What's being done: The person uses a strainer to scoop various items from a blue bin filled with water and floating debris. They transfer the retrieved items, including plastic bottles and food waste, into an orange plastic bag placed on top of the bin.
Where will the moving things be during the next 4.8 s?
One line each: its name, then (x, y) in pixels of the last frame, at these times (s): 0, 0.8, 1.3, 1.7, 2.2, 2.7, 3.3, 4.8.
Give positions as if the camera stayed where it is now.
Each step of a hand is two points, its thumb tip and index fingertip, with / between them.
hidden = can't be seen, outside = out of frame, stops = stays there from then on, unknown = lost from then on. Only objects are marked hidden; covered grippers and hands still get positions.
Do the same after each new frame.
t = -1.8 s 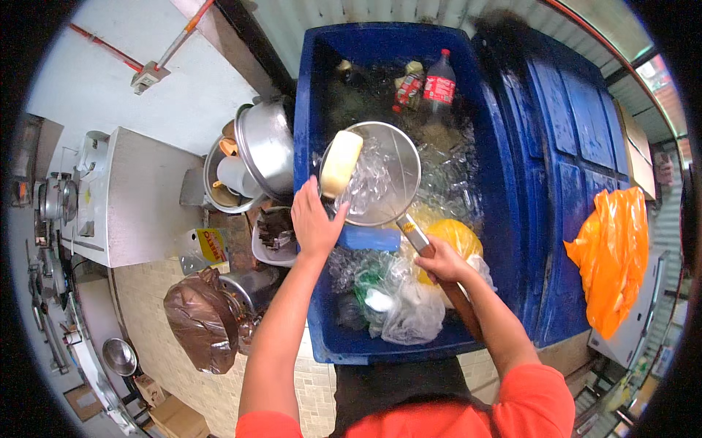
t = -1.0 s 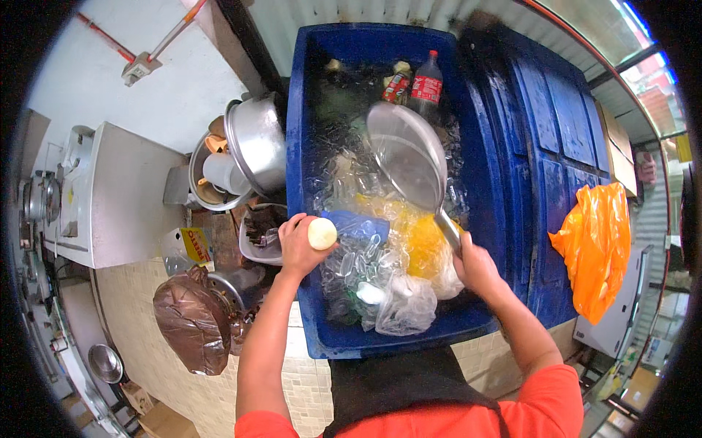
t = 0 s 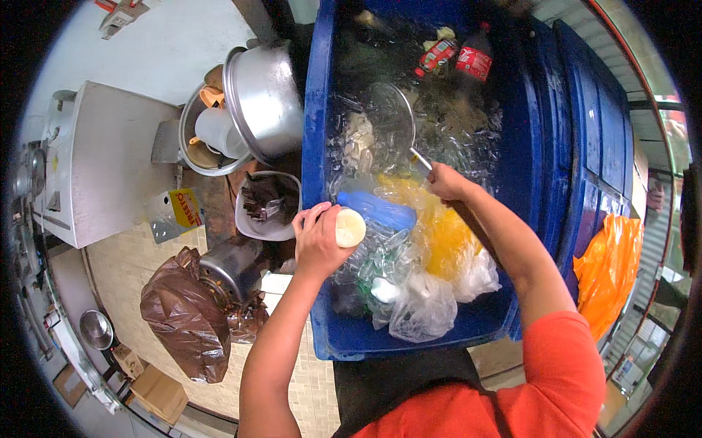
metal strainer with wooden handle: (393, 129) (388, 134) (418, 197) (452, 233) (460, 253) (488, 259) (485, 253) (480, 226)
yellow juice bottle with black cap: (348, 228) (341, 220) (376, 237) (409, 264) (433, 259) (455, 257) (618, 276) hidden
yellow juice bottle with black cap: (358, 140) (368, 121) (382, 171) (431, 215) (457, 238) (483, 232) (625, 264) hidden
left hand: (355, 237)/(339, 208) (351, 232)/(333, 197) (383, 244)/(367, 198) (402, 257)/(409, 228) (438, 261)/(439, 229) (445, 264)/(460, 216) (638, 248)/(640, 256) (445, 303)/(436, 290)
right hand: (432, 187)/(434, 179) (411, 208)/(412, 196) (447, 294)/(444, 273) (462, 331)/(469, 319) (475, 337)/(482, 327) (496, 339)/(503, 330) (491, 312)/(493, 302) (481, 306)/(487, 295)

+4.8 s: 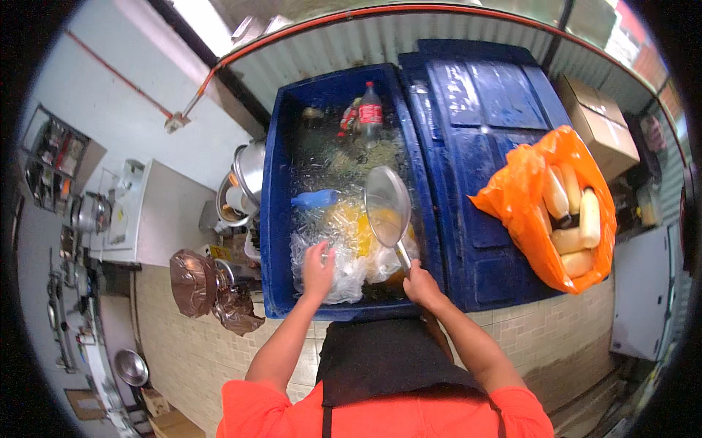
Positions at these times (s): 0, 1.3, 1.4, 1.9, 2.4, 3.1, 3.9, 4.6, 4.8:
metal strainer with wooden handle: (389, 215) (340, 145) (325, 159) (388, 167) (377, 194) stops
large clear cola bottle with red label: (371, 113) (331, 160) (323, 174) (327, 188) (323, 198) stops
yellow juice bottle with black cap: hidden (340, 118) (340, 118) (340, 118) (340, 118) (328, 122) (285, 164) stops
yellow juice bottle with black cap: hidden (355, 107) (355, 107) (355, 107) (355, 107) (355, 107) (362, 111) (344, 126) (356, 178)
left hand: (334, 251)/(327, 244) (281, 221)/(265, 218) (280, 219)/(263, 216) (329, 217)/(312, 202) (277, 178)/(261, 169) (283, 175)/(266, 158) (285, 185)/(280, 168) (289, 182)/(282, 163) (287, 179)/(280, 160)
right hand: (406, 280)/(414, 271) (386, 170)/(385, 165) (374, 183)/(373, 179) (397, 231)/(407, 222) (389, 180)/(397, 170) (332, 132)/(334, 122) (364, 94)/(365, 87) (349, 123)/(354, 112) (357, 181)/(366, 167)

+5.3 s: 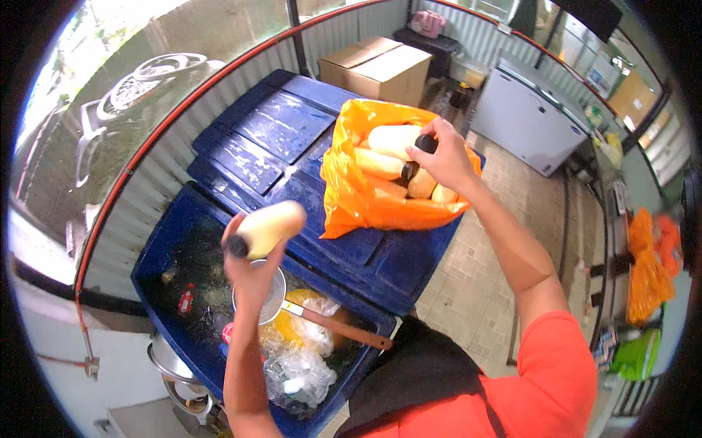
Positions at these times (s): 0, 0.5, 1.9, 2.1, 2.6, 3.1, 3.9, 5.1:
metal strainer with wooden handle: (270, 298) (270, 298) (270, 298) (270, 298) (270, 298) (264, 297) (226, 256) (238, 276)
yellow juice bottle with black cap: (269, 229) (411, 152) hidden hidden hidden hidden hidden hidden
yellow juice bottle with black cap: (397, 141) (421, 151) hidden hidden hidden hidden hidden hidden
left hand: (282, 246)/(243, 220) (406, 186)/(424, 164) (305, 179)/(283, 177) (406, 212)/(398, 168) (405, 263)/(381, 251) (287, 364)/(283, 361) (217, 370)/(200, 375) (216, 373)/(201, 379)
right hand: (411, 151)/(427, 137) (461, 166)/(465, 157) (466, 131)/(465, 122) (432, 118)/(428, 104) (439, 277)/(430, 275) (316, 329)/(317, 309) (274, 267)/(256, 253) (269, 290)/(269, 284)

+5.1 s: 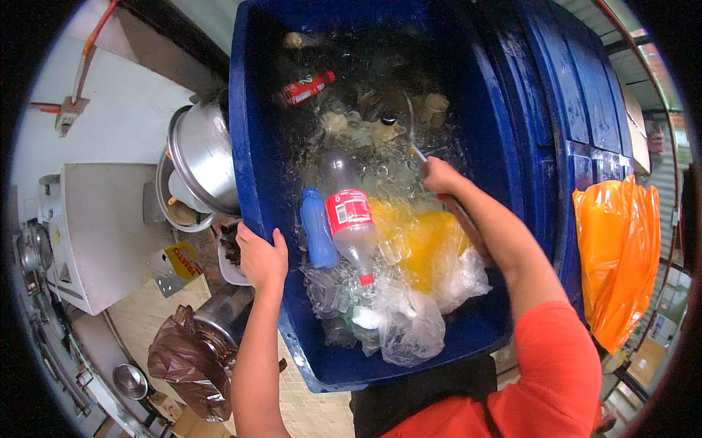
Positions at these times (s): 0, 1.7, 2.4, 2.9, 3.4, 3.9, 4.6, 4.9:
metal strainer with wooden handle: (404, 129) (396, 197) (404, 177) stops
orange plastic bag: (616, 257) (616, 257) (616, 257) (616, 257) (616, 257) (616, 257) (631, 249) (624, 256)
yellow juice bottle with black cap: (384, 129) (382, 199) (382, 184) (458, 275) (558, 257) (634, 249) hidden hidden
yellow juice bottle with black cap: hidden (341, 96) (341, 96) (341, 89) (381, 140) (608, 189) hidden hidden
left hand: (273, 231)/(240, 224) (331, 142)/(314, 130) (361, 101)/(330, 100) (367, 106)/(333, 86) (477, 218)/(459, 183) (643, 229)/(639, 200) (633, 204)/(626, 201) (635, 224)/(626, 217)
right hand: (424, 181)/(426, 174) (451, 274)/(455, 260) (388, 208)/(401, 187) (457, 290)/(459, 280) (557, 290)/(543, 267) (632, 258)/(635, 247) (661, 247)/(657, 248) (654, 255)/(651, 250)

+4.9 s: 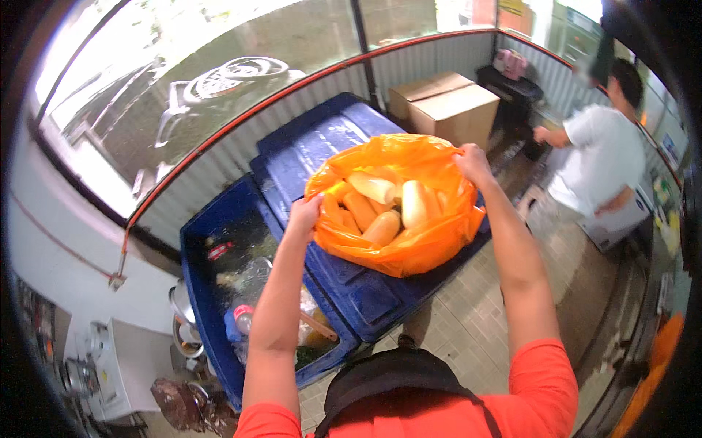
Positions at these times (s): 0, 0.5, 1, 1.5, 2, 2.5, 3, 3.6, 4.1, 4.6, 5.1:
metal strainer with wooden handle: (261, 283) (261, 283) (263, 286) (267, 290) (252, 284) (253, 235) (259, 233) (278, 256) (264, 260) stops
left hand: (322, 194)/(326, 197) (265, 317)/(259, 308) (226, 356)/(206, 349) (223, 344)/(201, 342) (222, 345)/(203, 342) (222, 345)/(204, 343) (222, 346)/(205, 344) (222, 349)/(203, 345) (222, 350)/(202, 345) (222, 351)/(202, 346) (223, 327)/(209, 312)
right hand: (452, 154)/(455, 155) (287, 292)/(293, 282) (316, 323)/(322, 305) (308, 335)/(313, 316) (305, 323)/(302, 308) (290, 257)/(290, 252) (287, 256)/(288, 249) (287, 273)/(289, 266) (270, 281)/(273, 278) (278, 293)/(282, 287) (279, 296)/(284, 290)

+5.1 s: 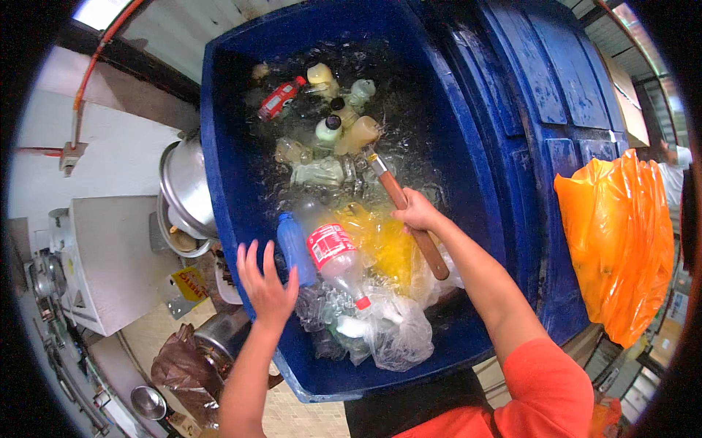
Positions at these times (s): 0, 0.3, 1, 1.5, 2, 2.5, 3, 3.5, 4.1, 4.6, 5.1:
metal strainer with wooden handle: (362, 140) (364, 149) (366, 155) (371, 151) (381, 164) (398, 186) (385, 157) (372, 144) (377, 148) (394, 162) (417, 192)
pair of yellow juice bottles with black caps: (329, 92) (329, 92) (343, 111) (343, 109) (602, 185) hidden (659, 261) hidden hidden hidden hidden
yellow juice bottle with black cap: (359, 135) (358, 140) (363, 140) (373, 144) (376, 145) (377, 149) (378, 154) (370, 152) (375, 150) (391, 157) (406, 184)
pale green juice bottle with black cap: (328, 131) (328, 131) (328, 131) (328, 131) (328, 131) (328, 131) (328, 131) (328, 131) (328, 131) (328, 131) (355, 147)
left hand: (290, 269)/(268, 244) (335, 101)/(317, 84) (355, 119)/(338, 105) (337, 112)/(313, 100) (570, 140)/(517, 55) (666, 264)/(668, 237) (623, 304)/(637, 287) (287, 169)/(278, 167) (309, 168)/(308, 158) (331, 179)/(326, 162) (347, 160)/(348, 168)
right hand: (392, 215)/(398, 203) (395, 223)/(400, 210) (391, 230)/(400, 221) (384, 236)/(392, 228) (402, 237)/(401, 233) (404, 239)/(403, 229) (425, 243)/(425, 230) (436, 265)/(444, 249) (433, 275)/(444, 263) (440, 302)/(452, 291) (451, 338)/(464, 327)

